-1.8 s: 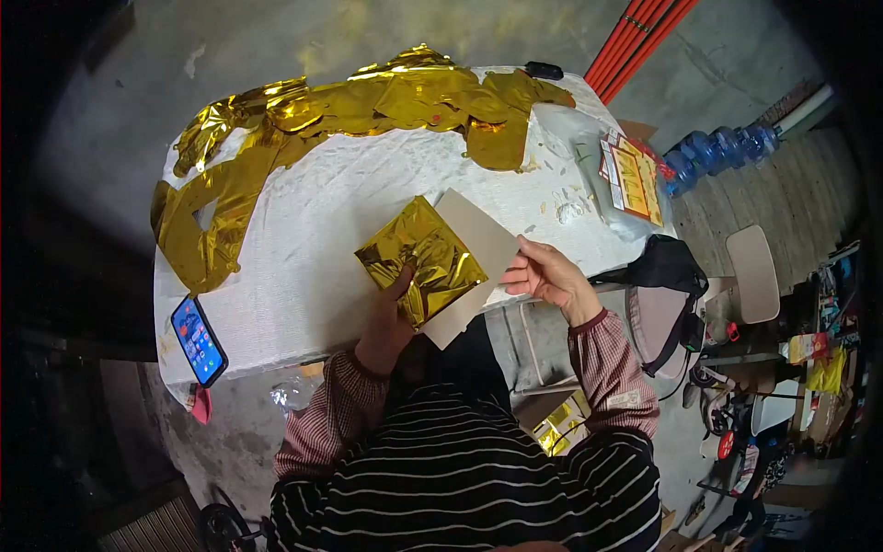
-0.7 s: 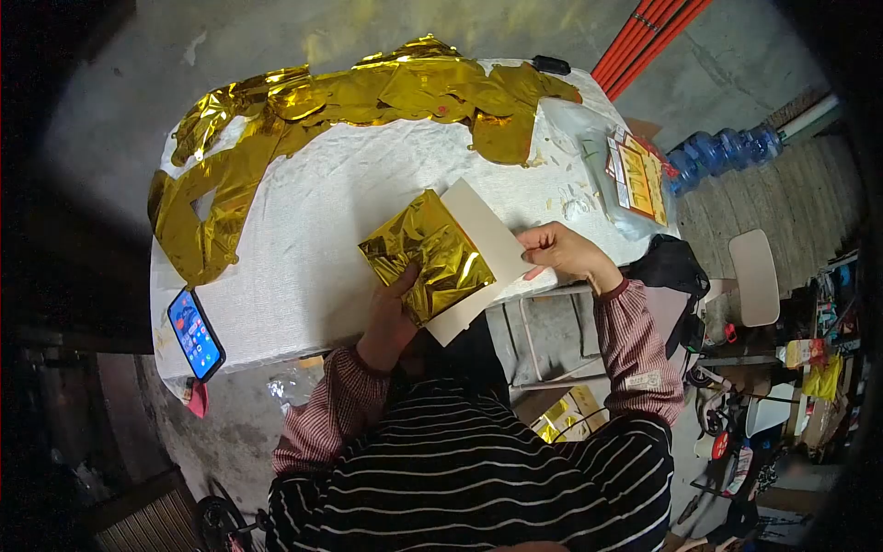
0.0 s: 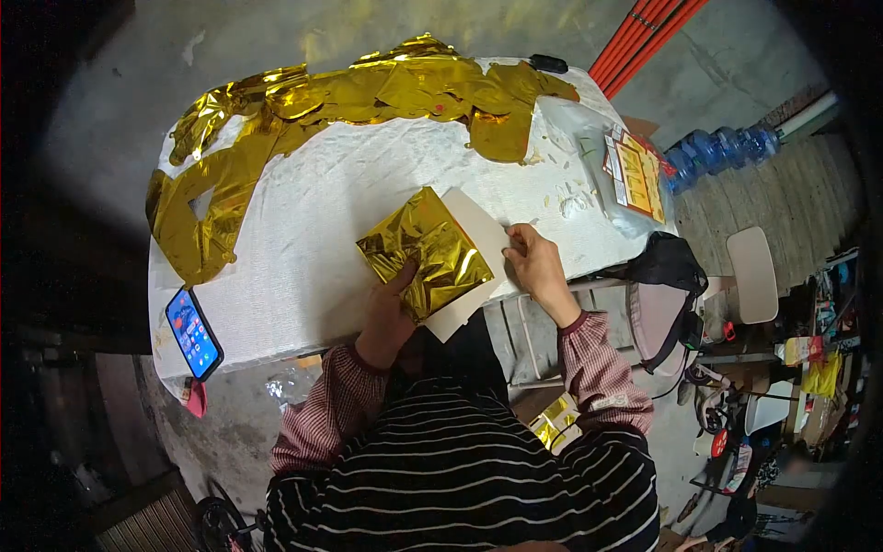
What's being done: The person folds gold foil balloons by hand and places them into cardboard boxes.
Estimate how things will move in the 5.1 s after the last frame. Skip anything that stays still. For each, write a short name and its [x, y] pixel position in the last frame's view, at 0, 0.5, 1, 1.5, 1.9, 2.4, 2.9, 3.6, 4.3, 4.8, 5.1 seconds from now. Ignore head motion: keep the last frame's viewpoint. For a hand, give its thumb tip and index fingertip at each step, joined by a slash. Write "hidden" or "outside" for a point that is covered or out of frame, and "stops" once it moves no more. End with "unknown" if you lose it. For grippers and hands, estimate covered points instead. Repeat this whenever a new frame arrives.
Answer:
folded gold foil balloon: [425, 254] [426, 253] [425, 253] [426, 254] [425, 254] [425, 254] [424, 253] [400, 262] [396, 235] [396, 243] [396, 243]
beige cardboard sheet: [464, 262] [465, 265] [467, 265] [464, 266] [468, 266] [468, 266] [469, 261] [653, 190] [446, 266] stops
left hand: [410, 261]/[424, 249] [411, 260]/[423, 247] [410, 262]/[422, 248] [409, 261]/[423, 249] [409, 262]/[422, 249] [410, 262]/[423, 249] [409, 261]/[422, 252] [385, 277]/[393, 260] [383, 244]/[399, 232] stops
right hand: [505, 251]/[510, 232] [508, 259]/[514, 244] [512, 266]/[523, 251] [509, 267]/[517, 251] [524, 260]/[530, 255] [523, 260]/[529, 263] [504, 257]/[509, 260] [679, 214]/[672, 219] [469, 207]/[477, 228] [474, 250]/[470, 235] [474, 254]/[469, 233]

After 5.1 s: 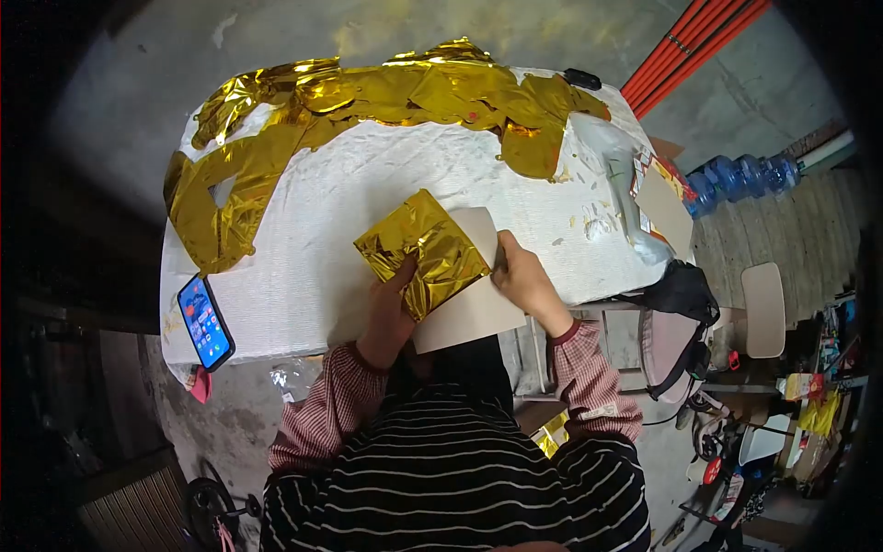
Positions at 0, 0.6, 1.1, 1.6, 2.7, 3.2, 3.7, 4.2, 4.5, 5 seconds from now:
folded gold foil balloon: [421, 253] [421, 253] [421, 254] [421, 254] [422, 254] [424, 256] [423, 256] [424, 256] [409, 259] [446, 277]
small white ribbon coil: [596, 230] [596, 230] [596, 230] [596, 230] [596, 230] [596, 230] [621, 238] [563, 246] [541, 254] [499, 270]
left hand: [409, 257]/[420, 244] [405, 257]/[421, 245] [409, 257]/[420, 244] [410, 259]/[419, 246] [410, 262]/[419, 249] [410, 260]/[426, 254] [410, 259]/[422, 249] [408, 258]/[421, 246] [395, 261]/[411, 250] [441, 272]/[448, 269]
right hand: [497, 269]/[494, 248] [501, 262]/[492, 247] [500, 258]/[494, 251] [507, 245]/[502, 243] [627, 220]/[625, 221] [626, 251]/[628, 249] [618, 238]/[621, 235] [565, 250]/[566, 249] [474, 268]/[474, 261] [516, 270]/[514, 262]

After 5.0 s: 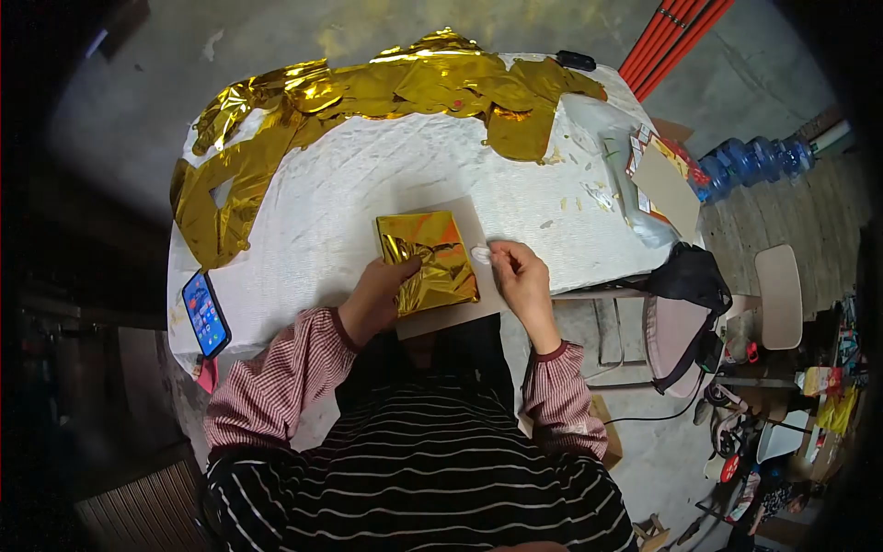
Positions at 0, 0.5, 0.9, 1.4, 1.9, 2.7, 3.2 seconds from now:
folded gold foil balloon: [426, 262] [407, 259] [407, 258] [389, 252] [385, 265] [431, 256] [422, 255]
small white ribbon coil: [480, 254] [467, 250] [459, 238] [443, 240] hidden hidden hidden
left hand: [420, 258]/[430, 255] [394, 258]/[403, 250] [394, 256]/[405, 249] [373, 250]/[385, 245] [370, 264]/[383, 257] [422, 258]/[425, 252] [421, 252]/[424, 249]
right hand: [498, 253]/[497, 245] [485, 248]/[474, 232] [483, 231]/[471, 220] [472, 244]/[470, 228] [438, 243]/[440, 238] [463, 222]/[462, 208] [431, 249]/[436, 216]

